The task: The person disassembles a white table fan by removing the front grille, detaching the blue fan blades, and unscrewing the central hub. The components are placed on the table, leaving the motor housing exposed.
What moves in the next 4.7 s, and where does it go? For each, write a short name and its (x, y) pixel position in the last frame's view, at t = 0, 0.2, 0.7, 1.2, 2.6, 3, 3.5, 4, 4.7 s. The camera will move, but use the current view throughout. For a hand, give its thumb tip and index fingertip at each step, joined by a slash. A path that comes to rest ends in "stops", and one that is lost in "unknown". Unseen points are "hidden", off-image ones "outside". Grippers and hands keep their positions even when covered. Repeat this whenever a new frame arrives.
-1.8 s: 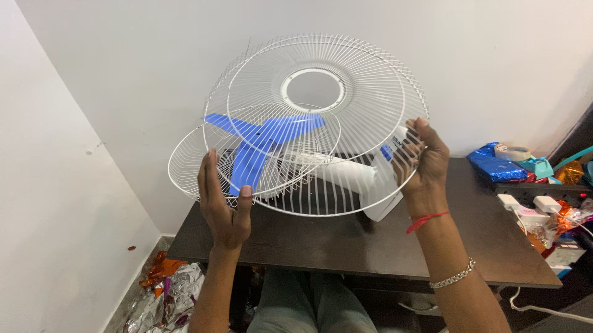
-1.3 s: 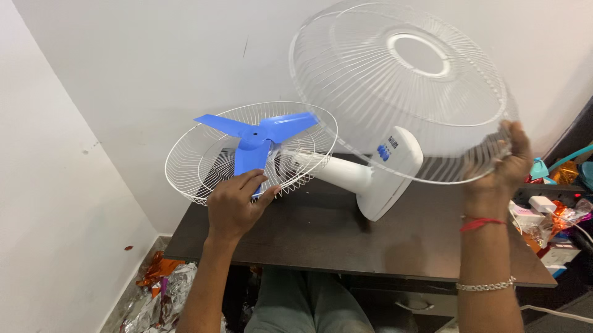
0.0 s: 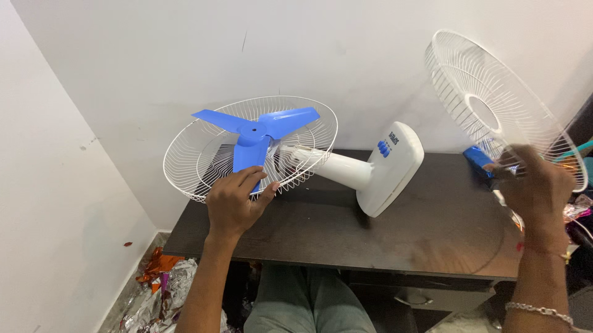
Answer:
white wire front grille: (500, 113) (503, 133) (491, 176) (481, 186) stops
blue three-blade fan propeller: (253, 133) (253, 133) (253, 133) (253, 133) (252, 132) (265, 140) (272, 141) stops
left hand: (280, 185)/(263, 180) (279, 184)/(263, 179) (279, 184)/(264, 178) (279, 185)/(264, 178) (189, 167)/(189, 163) (217, 199)/(189, 190) (195, 188)/(199, 190) (201, 194)/(186, 177) (235, 172)/(209, 154)
right hand: (483, 166)/(508, 155) (480, 183)/(490, 178) (471, 228)/(470, 223) (445, 245)/(452, 230) (388, 153)/(413, 129) (398, 144)/(422, 119) (406, 139)/(441, 115) (336, 158)/(336, 143) (290, 184)/(300, 146)

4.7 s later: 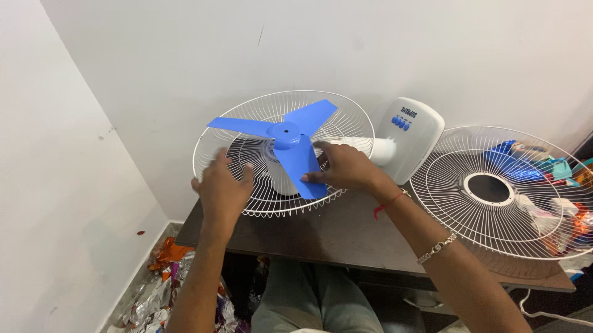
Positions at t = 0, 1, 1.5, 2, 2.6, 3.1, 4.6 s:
left hand: (249, 167)/(223, 148) (279, 142)/(282, 146) (283, 140)/(286, 148) (281, 140)/(285, 147) (284, 143)/(288, 150) (266, 144)/(271, 149) (275, 160)/(272, 149)
right hand: (303, 182)/(314, 144) (308, 142)/(306, 152) (298, 144)/(299, 164) (300, 145)/(295, 154) (310, 169)/(295, 129) (317, 170)/(292, 144) (270, 166)/(279, 140)

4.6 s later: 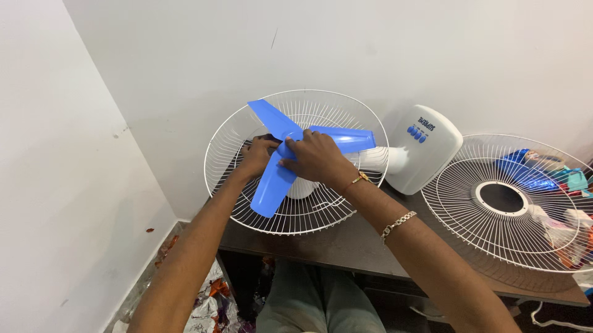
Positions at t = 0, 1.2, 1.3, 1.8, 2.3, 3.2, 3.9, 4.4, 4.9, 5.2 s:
blue three-blade fan propeller: (295, 143) (296, 140) (293, 139) (301, 138) (303, 136) (304, 137) (302, 133) stops
white fan body with rear grille: (331, 159) (331, 155) (330, 155) (332, 153) stops
left hand: (284, 160)/(282, 149) (281, 152)/(279, 144) (283, 156)/(280, 143) (281, 162)/(285, 155) (286, 161)/(286, 153) (292, 178)/(286, 146) (299, 174)/(283, 144) (294, 173)/(282, 148) (298, 184)/(282, 154) (288, 164)/(275, 137)
right hand: (280, 166)/(290, 140) (275, 148)/(291, 144) (282, 150)/(291, 141) (303, 159)/(297, 140) (317, 162)/(311, 142) (289, 185)/(313, 144) (330, 176)/(325, 140) (332, 175)/(331, 154) (340, 182)/(336, 157) (347, 170)/(349, 123)

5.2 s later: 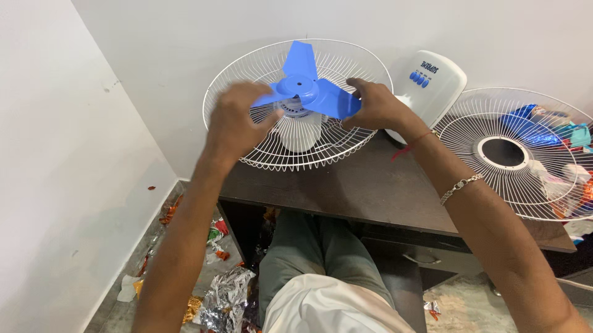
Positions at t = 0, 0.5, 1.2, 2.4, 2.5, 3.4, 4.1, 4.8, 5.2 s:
blue three-blade fan propeller: (299, 88) (298, 88) (315, 37) (546, 100) (550, 115) (544, 158) (515, 160) stops
white fan body with rear grille: (333, 105) (333, 105) (333, 105) (333, 115) (334, 116) (332, 118) (332, 119) (332, 123) (331, 130)
left hand: (285, 120)/(271, 92) (249, 122)/(225, 116) (249, 95)/(221, 63) (281, 138)/(274, 137) (284, 145)/(271, 138) (288, 155)/(271, 142) (290, 156)/(271, 144) (289, 178)/(276, 148) (232, 128)/(182, 106)
right hand: (345, 128)/(348, 79) (337, 132)/(347, 93) (352, 107)/(376, 54) (542, 172)/outside (545, 179)/outside (537, 206)/(572, 204) (486, 139)/(502, 131) (373, 126)/(398, 92) (382, 138)/(394, 105)

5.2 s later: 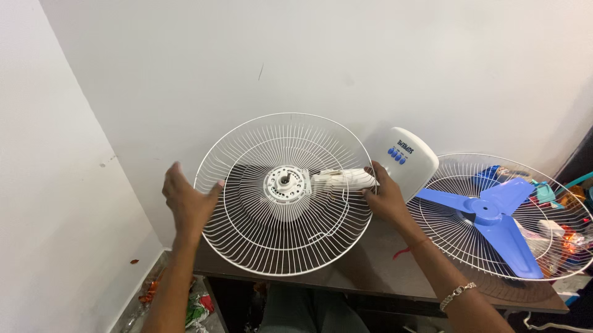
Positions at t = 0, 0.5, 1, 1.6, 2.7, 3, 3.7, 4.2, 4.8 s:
left hand: (222, 185)/(175, 166) (210, 194)/(214, 190) (209, 203)/(214, 196) (209, 201)/(213, 195) (212, 189)/(215, 185) (227, 197)/(206, 186) (264, 226)/(255, 208) (274, 227)/(263, 200) (298, 208)/(284, 174)
right hand: (364, 190)/(372, 160) (369, 196)/(374, 166) (425, 172)/(453, 149) (424, 176)/(431, 167) (359, 188)/(371, 167) (361, 184)/(376, 159) (331, 231)/(333, 206) (330, 234)/(332, 211) (302, 197)/(298, 176)

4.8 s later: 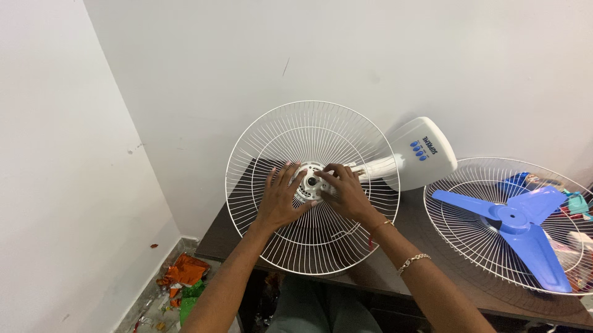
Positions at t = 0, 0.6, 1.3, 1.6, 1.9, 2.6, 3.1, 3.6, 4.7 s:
left hand: (315, 205)/(302, 171) (310, 192)/(309, 169) (311, 192)/(307, 172) (311, 193)/(304, 172) (314, 195)/(304, 172) (311, 200)/(308, 174) (312, 199)/(307, 174) (313, 198)/(308, 173) (314, 194)/(303, 174)

